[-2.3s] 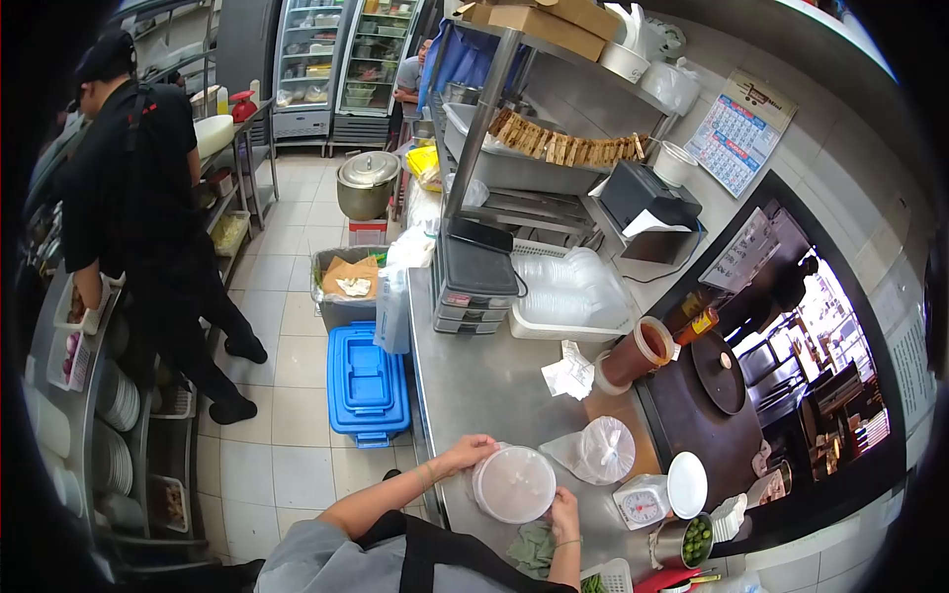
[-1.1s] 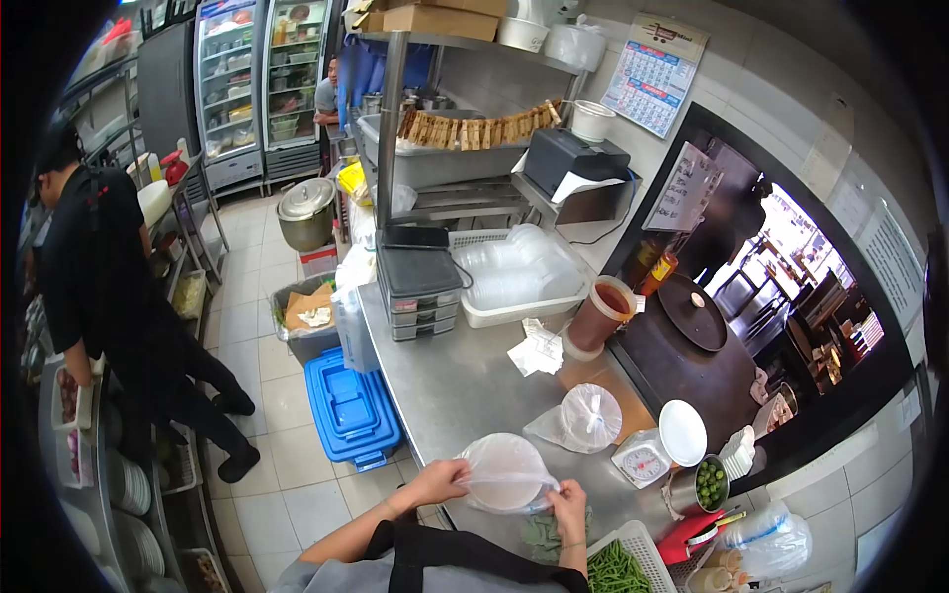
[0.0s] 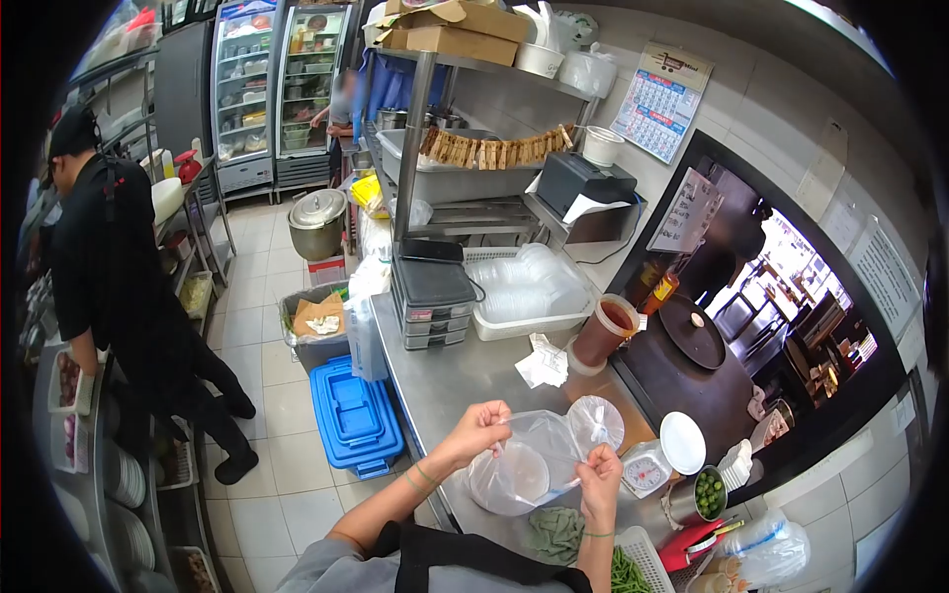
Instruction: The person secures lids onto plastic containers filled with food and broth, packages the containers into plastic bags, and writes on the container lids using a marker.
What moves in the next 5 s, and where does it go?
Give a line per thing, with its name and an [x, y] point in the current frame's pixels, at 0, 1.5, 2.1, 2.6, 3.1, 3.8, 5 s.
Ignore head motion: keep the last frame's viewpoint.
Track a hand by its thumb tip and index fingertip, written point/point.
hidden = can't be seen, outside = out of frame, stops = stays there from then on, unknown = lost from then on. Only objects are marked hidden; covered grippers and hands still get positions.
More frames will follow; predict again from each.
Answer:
clear plastic bag: [531, 457] [516, 465] [505, 463] [507, 459] [507, 457] [518, 467] [523, 482]
left hand: [513, 433]/[502, 428] [460, 436]/[460, 435] [461, 429]/[462, 437] [482, 454]/[480, 444] [484, 417]/[496, 426] [538, 479]/[536, 482] [525, 502]/[531, 504]
right hand: [576, 466]/[591, 465] [578, 481]/[580, 470] [562, 477]/[559, 477] [539, 469]/[562, 446] [530, 482]/[534, 470] [542, 466]/[542, 456] [550, 475]/[546, 468]

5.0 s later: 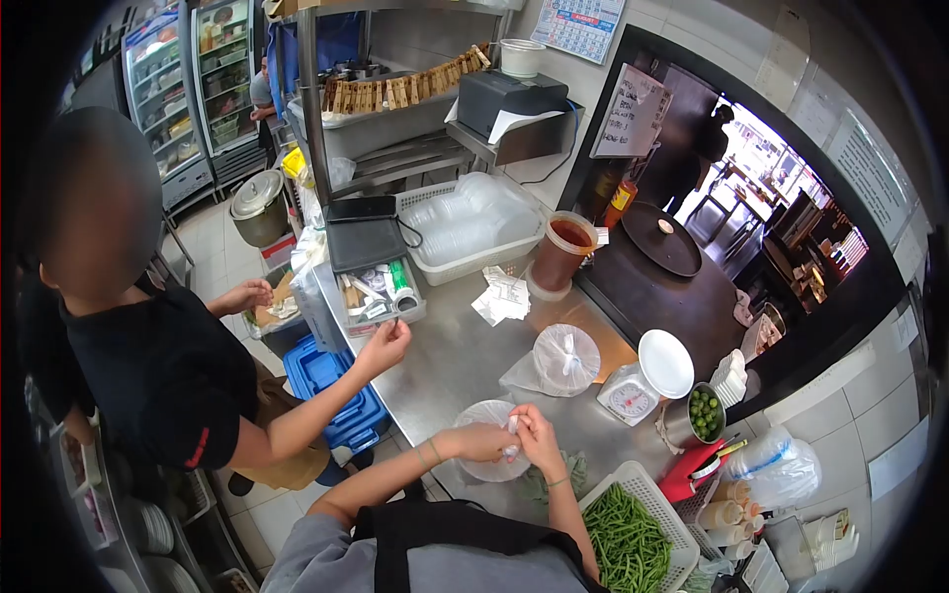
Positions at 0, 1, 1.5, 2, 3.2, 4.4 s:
left hand: [500, 457]/[508, 457] [502, 446]/[498, 439] [509, 431]/[502, 441] [489, 430]/[487, 427] [502, 433]/[499, 434] [504, 451]/[501, 443]
right hand: [521, 423]/[514, 416] [504, 449]/[507, 429] [510, 455]/[509, 436] [514, 457]/[515, 459] [528, 451]/[524, 456] [505, 455]/[510, 448]

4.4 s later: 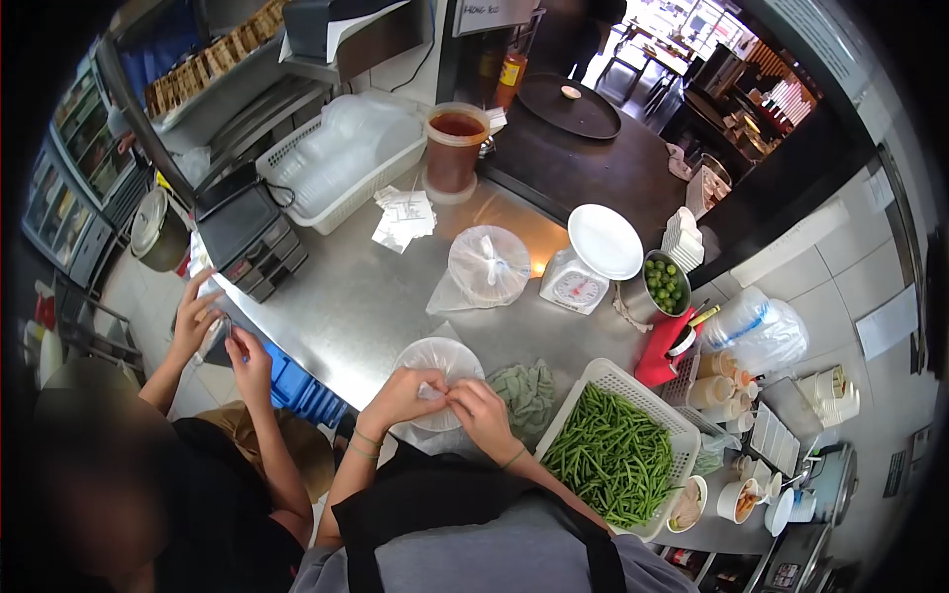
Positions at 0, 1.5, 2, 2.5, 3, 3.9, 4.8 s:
left hand: [447, 399]/[442, 391] [435, 388]/[435, 385] [435, 385]/[431, 381] [443, 375]/[443, 360] [659, 388]/[659, 384] [671, 374]/[664, 372] [490, 202]/[485, 203]
right hand: [452, 402]/[454, 394] [449, 392]/[458, 385] [442, 402]/[449, 401] [464, 414]/[468, 415] [684, 374]/[693, 367] [645, 461]/[654, 462] [556, 302]/[549, 302]

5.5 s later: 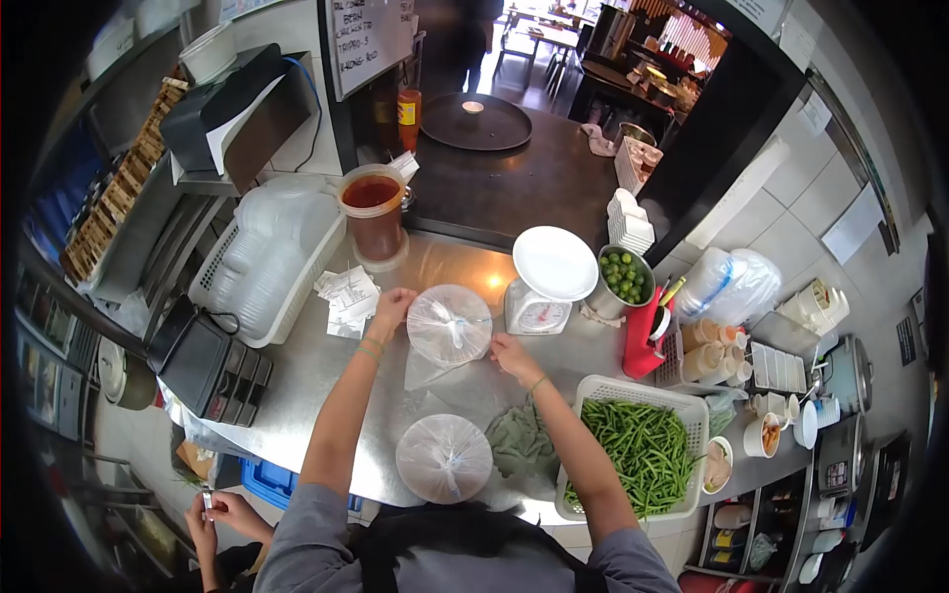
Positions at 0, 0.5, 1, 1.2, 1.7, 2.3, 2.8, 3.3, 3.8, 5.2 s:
food container in knotted bag: [449, 326] [461, 342] [466, 351] stops
yellow marker: [672, 291] [672, 291] [675, 287] [676, 285] [648, 321] [632, 339] [495, 289] [469, 305] [468, 303] [476, 298]
black marker cap: hidden hidden hidden hidden [607, 360] [575, 389] [416, 299] stops
left hand: [415, 289]/[418, 298] [434, 328]/[418, 354] [435, 351]/[419, 359] [493, 350]/[477, 351] [614, 377]/[605, 359] [583, 409]/[549, 404] [433, 308]/[421, 309] [441, 313]/[426, 315] stops
right hand: [489, 340]/[483, 340] [492, 317]/[487, 317] [665, 275]/[666, 272] [665, 281]/[667, 280] [683, 305]/[674, 298] [665, 293]/[641, 357] [518, 258]/[476, 289] [441, 322]/[456, 321] [441, 318]/[457, 320] [452, 309]/[463, 315]

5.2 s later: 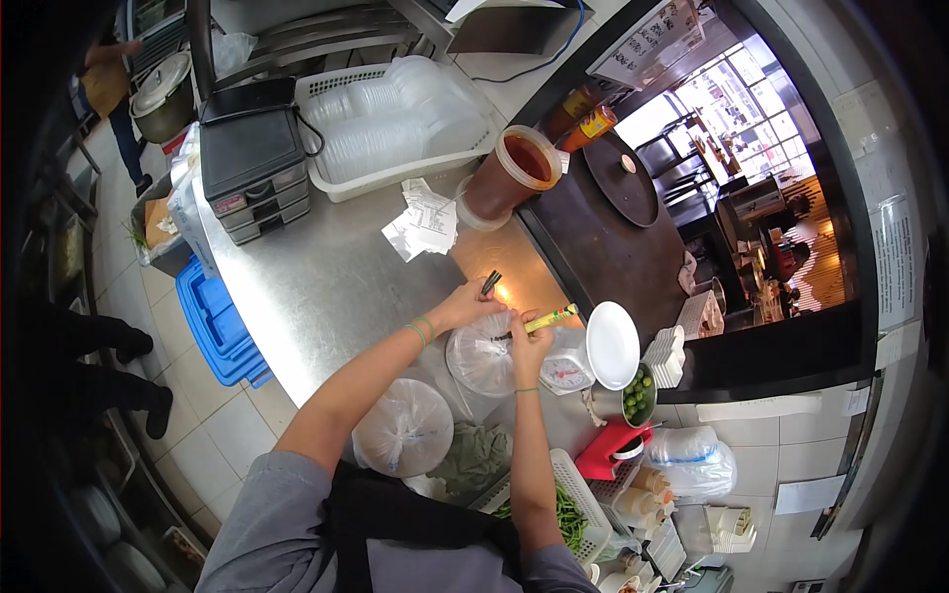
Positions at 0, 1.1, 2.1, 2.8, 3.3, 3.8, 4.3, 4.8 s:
round lidded food container: [402, 427] [402, 427] [402, 427] [402, 427] [402, 427] [402, 427] [405, 425] [408, 364]
clear plastic bag: [402, 427] [402, 427] [402, 427] [402, 427] [402, 427] [402, 427] [405, 425] [408, 364]
yellow marker: [541, 322] [552, 320] [557, 322] [591, 315] [561, 329] [540, 488] [624, 454] [661, 435]
left hand: [503, 308]/[485, 298] [504, 308]/[485, 299] [504, 309]/[484, 299] [506, 309]/[496, 290] [552, 401]/[563, 380] [562, 577]/[569, 545] [414, 490]/[451, 480] [412, 428]/[456, 422]
right hand: [515, 313]/[520, 326] [522, 311]/[527, 324] [527, 312]/[531, 325] [560, 299]/[565, 317] [588, 386]/[611, 376] [639, 587]/[669, 586] [686, 454]/[701, 451] [658, 473]/[679, 463]

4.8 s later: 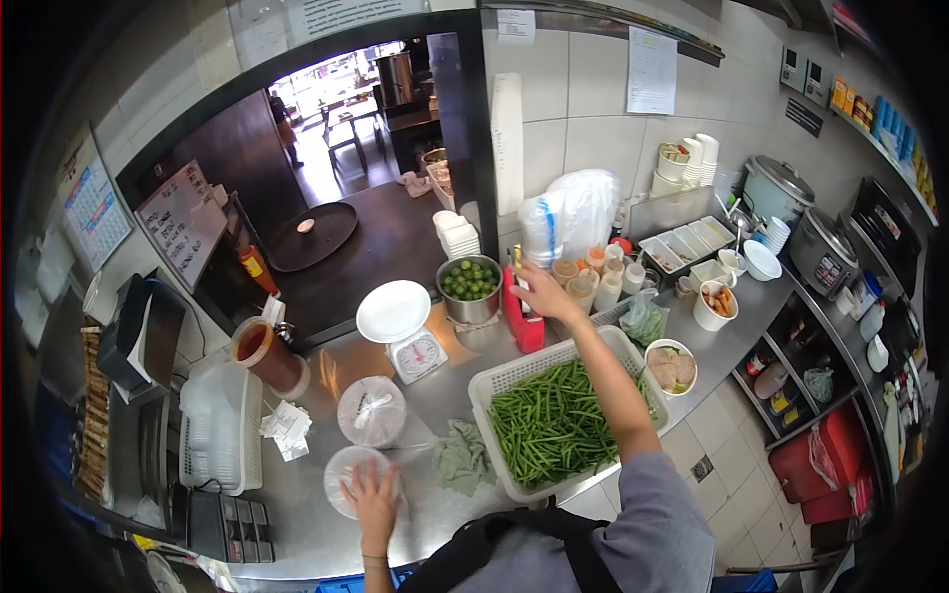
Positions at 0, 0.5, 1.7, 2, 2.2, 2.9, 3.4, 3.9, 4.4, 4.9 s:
round lidded food container: [360, 482] [331, 464] stops
clear plastic bag: [360, 482] [331, 464] stops
white paper bowl of meat: [670, 368] [667, 368] [416, 510] [401, 484] stops
clear round plastic lid: hidden hidden hidden hidden hidden hidden [270, 433] [397, 474] [400, 488] [417, 498]
left hand: [397, 499]/[394, 468] [385, 463]/[368, 437] [334, 503]/[352, 489] [217, 410]/[220, 409] [196, 374]/[192, 381] [188, 358]/[193, 377] [236, 406]/[242, 404] [362, 499]/[361, 489] [372, 485]/[372, 477] [380, 478]/[386, 486]
right hand: [518, 286]/[516, 260] [686, 385]/[689, 391] [452, 493]/[457, 498] [443, 480]/[448, 483] [446, 485]/[449, 486] [447, 497]/[453, 496] [398, 455]/[394, 437] [410, 439]/[404, 436] [414, 470]/[411, 459] [412, 466]/[417, 470]

